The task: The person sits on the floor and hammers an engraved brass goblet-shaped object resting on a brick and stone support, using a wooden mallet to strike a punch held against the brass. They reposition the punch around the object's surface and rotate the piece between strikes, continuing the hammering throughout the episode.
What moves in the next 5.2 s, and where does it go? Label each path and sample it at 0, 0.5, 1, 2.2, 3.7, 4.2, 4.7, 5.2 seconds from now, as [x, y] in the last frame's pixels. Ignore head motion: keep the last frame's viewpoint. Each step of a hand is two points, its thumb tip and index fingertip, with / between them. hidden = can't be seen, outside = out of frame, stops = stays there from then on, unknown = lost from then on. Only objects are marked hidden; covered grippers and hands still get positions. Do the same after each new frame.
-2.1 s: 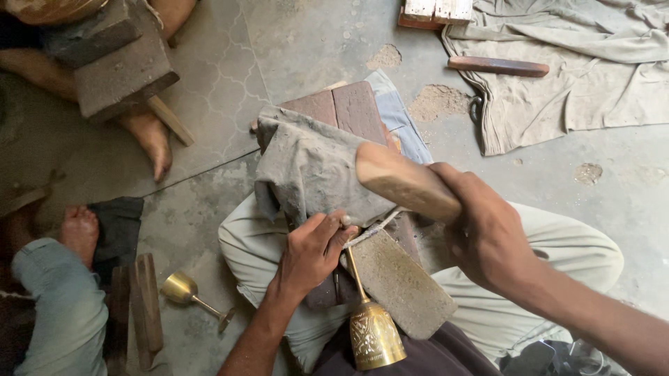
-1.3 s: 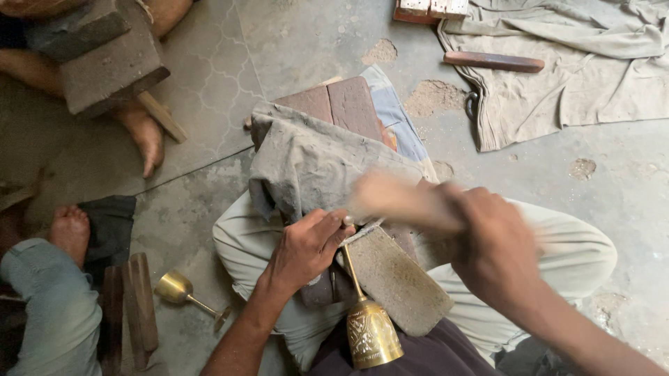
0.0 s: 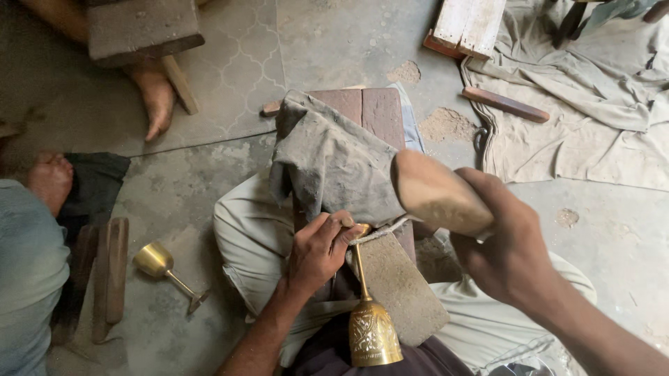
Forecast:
wooden mallet stick: [447, 196] [494, 217] [439, 215] [455, 211] [501, 239] [385, 352] [386, 337] [452, 226]
small metal punch: [346, 222] hidden hidden hidden hidden [333, 292] [338, 297] [355, 223]
engraved brass goblet: [369, 314] [369, 314] [369, 314] [369, 314] [369, 314] [364, 312] [366, 322] [382, 319]
left hand: [358, 230]/[348, 220] [359, 231]/[353, 220] [361, 235]/[358, 216] [361, 230]/[356, 216] [365, 236]/[363, 223] [341, 309]/[345, 297] [344, 313]/[345, 295] [359, 238]/[357, 214]
right hand: [459, 228]/[459, 179] [473, 218]/[440, 198] [458, 222]/[452, 184] [471, 204]/[444, 177] [479, 228]/[470, 208] [399, 360]/[393, 325] [398, 347]/[397, 327] [446, 266]/[461, 210]

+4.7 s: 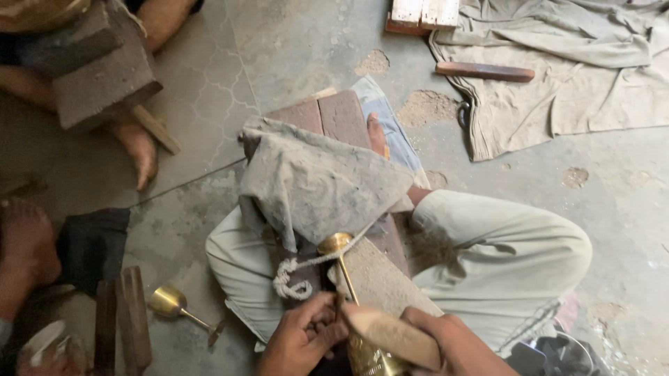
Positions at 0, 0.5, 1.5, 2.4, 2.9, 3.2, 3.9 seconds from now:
wooden mallet stick: [397, 337] [441, 214] [428, 226] [437, 236] [457, 251] [480, 222] [472, 197]
small metal punch: [339, 307] [337, 232] [342, 237] [345, 237] [357, 234] [329, 230] hidden
left hand: [346, 323]/[347, 303] [344, 246]/[337, 223] [343, 253]/[344, 230] [340, 253]/[345, 231] [342, 248]/[353, 226] [342, 243]/[333, 223] [357, 239]/[350, 219]
right hand: [410, 347]/[408, 324] [442, 256]/[447, 195] [449, 254]/[454, 206] [462, 266]/[450, 229] [465, 263]/[463, 227] [503, 242]/[491, 202] [483, 197]/[447, 167]

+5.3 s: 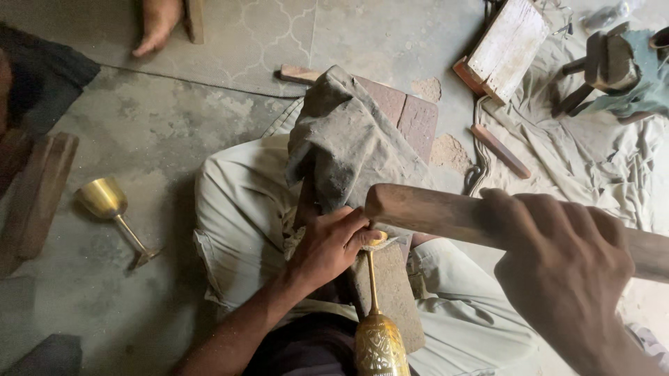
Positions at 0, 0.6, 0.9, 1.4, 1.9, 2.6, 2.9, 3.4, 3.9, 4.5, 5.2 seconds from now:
wooden mallet stick: [512, 230] [447, 203] [492, 220] [474, 217] [436, 197] [490, 253] [471, 235] [471, 227] [450, 249] [447, 246] [461, 250]
small metal punch: hidden [361, 226] [361, 228] [360, 232] [359, 236] [316, 218] [349, 210] [370, 228] [369, 231] [369, 232] [367, 224]
left hand: [380, 237]/[371, 224] [370, 239]/[364, 228] [371, 240]/[367, 228] [368, 241]/[363, 225] [362, 243]/[360, 233] [338, 225]/[328, 217] [361, 227]/[358, 204] [366, 240]/[374, 219] [366, 239]/[375, 221] [366, 243]/[375, 225] [365, 236]/[373, 215]
right hand: [520, 227]/[493, 197] [494, 216]/[468, 191] [505, 218]/[466, 195] [478, 211]/[452, 188] [478, 235]/[461, 183] [499, 250]/[486, 225] [474, 270]/[495, 233] [443, 259]/[454, 231] [450, 260]/[463, 229] [448, 268]/[464, 244] [470, 267]/[476, 240]

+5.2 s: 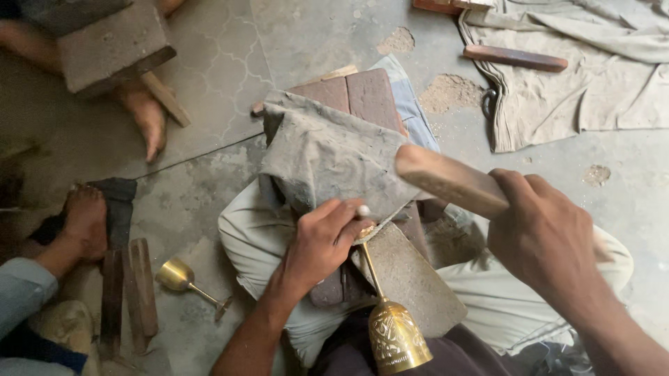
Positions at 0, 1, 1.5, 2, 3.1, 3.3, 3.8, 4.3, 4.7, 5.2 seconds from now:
wooden mallet stick: [481, 194] [459, 183] [489, 206] [525, 189] [493, 178] [499, 179] [441, 191] [513, 206] [511, 219] [523, 208]
small metal punch: [362, 213] [368, 216] [381, 212] [393, 208] hidden hidden hidden hidden hidden hidden
left hand: [366, 225]/[363, 203] [373, 226]/[368, 203] [376, 228]/[369, 209] [389, 221]/[394, 198] [372, 221]/[364, 201] [373, 222]/[366, 208] [371, 227]/[363, 214] [373, 231]/[364, 208] [367, 229]/[364, 209] [389, 219]/[396, 196]
right hand: [498, 208]/[494, 176] [512, 200]/[483, 167] [492, 211]/[479, 174] [515, 231]/[521, 187] [494, 176]/[457, 151] [489, 176]/[458, 155] [492, 188]/[458, 161] [490, 205]/[456, 166] [494, 216]/[466, 177] [531, 215]/[517, 175]

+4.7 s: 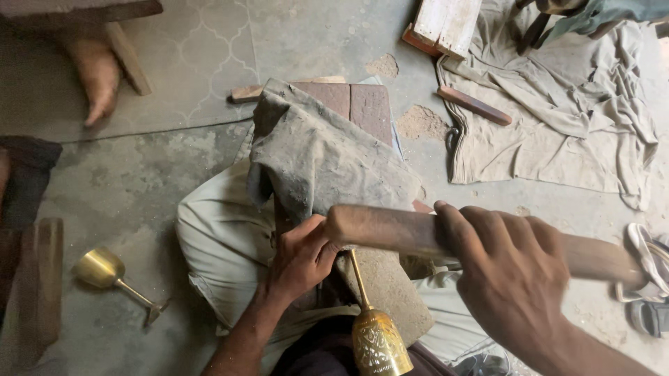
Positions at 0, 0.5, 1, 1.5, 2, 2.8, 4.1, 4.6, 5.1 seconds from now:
wooden mallet stick: [481, 242] [485, 234] [461, 192] [465, 202] [465, 204] [483, 222] [386, 341] [442, 229] [454, 222]
engraved brass goblet: [373, 323] [373, 323] [373, 323] [373, 323] [373, 323] [373, 323] [355, 315] [358, 322] [358, 322]
left hand: [341, 238]/[342, 217] [363, 230]/[373, 209] [341, 229]/[333, 222] [346, 235]/[336, 221] [346, 235]/[341, 217] [344, 243]/[343, 226] [333, 323]/[335, 298] [341, 230]/[334, 211] [344, 234]/[342, 214]
right hand: [465, 239]/[448, 201] [489, 242]/[486, 205] [502, 209]/[486, 172] [453, 198]/[427, 174] [464, 200]/[432, 178] [478, 220]/[451, 189] [397, 371]/[392, 327] [442, 272]/[451, 230] [450, 228]/[448, 193]

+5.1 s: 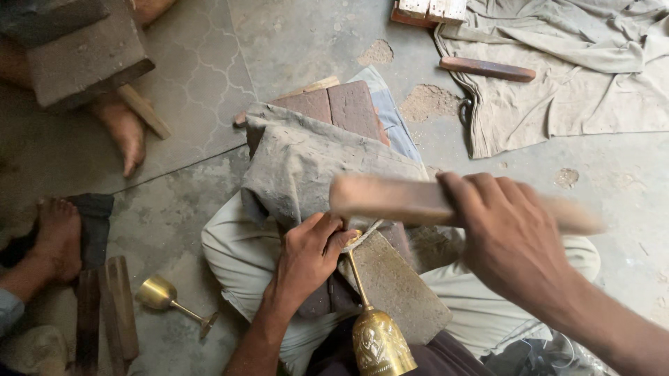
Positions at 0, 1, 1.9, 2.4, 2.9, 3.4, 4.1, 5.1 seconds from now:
wooden mallet stick: [460, 206] [423, 195] [475, 196] [475, 244] [418, 342] [430, 364] [464, 312] [457, 232]
small metal punch: [345, 222] [345, 220] [366, 211] [370, 216] [313, 205] [369, 203] [336, 198] [378, 218]
left hand: [353, 234]/[346, 215] [353, 235]/[346, 218] [360, 229]/[367, 202] [353, 227]/[369, 205] [327, 220]/[320, 205] [364, 223]/[359, 199] [354, 213]/[345, 204] [370, 233]/[371, 218]
right hand: [457, 212]/[448, 176] [458, 223]/[449, 186] [472, 239]/[487, 195] [480, 257]/[475, 220] [429, 350]/[419, 314] [444, 352]/[441, 319] [449, 352]/[452, 295] [467, 255]/[481, 219]

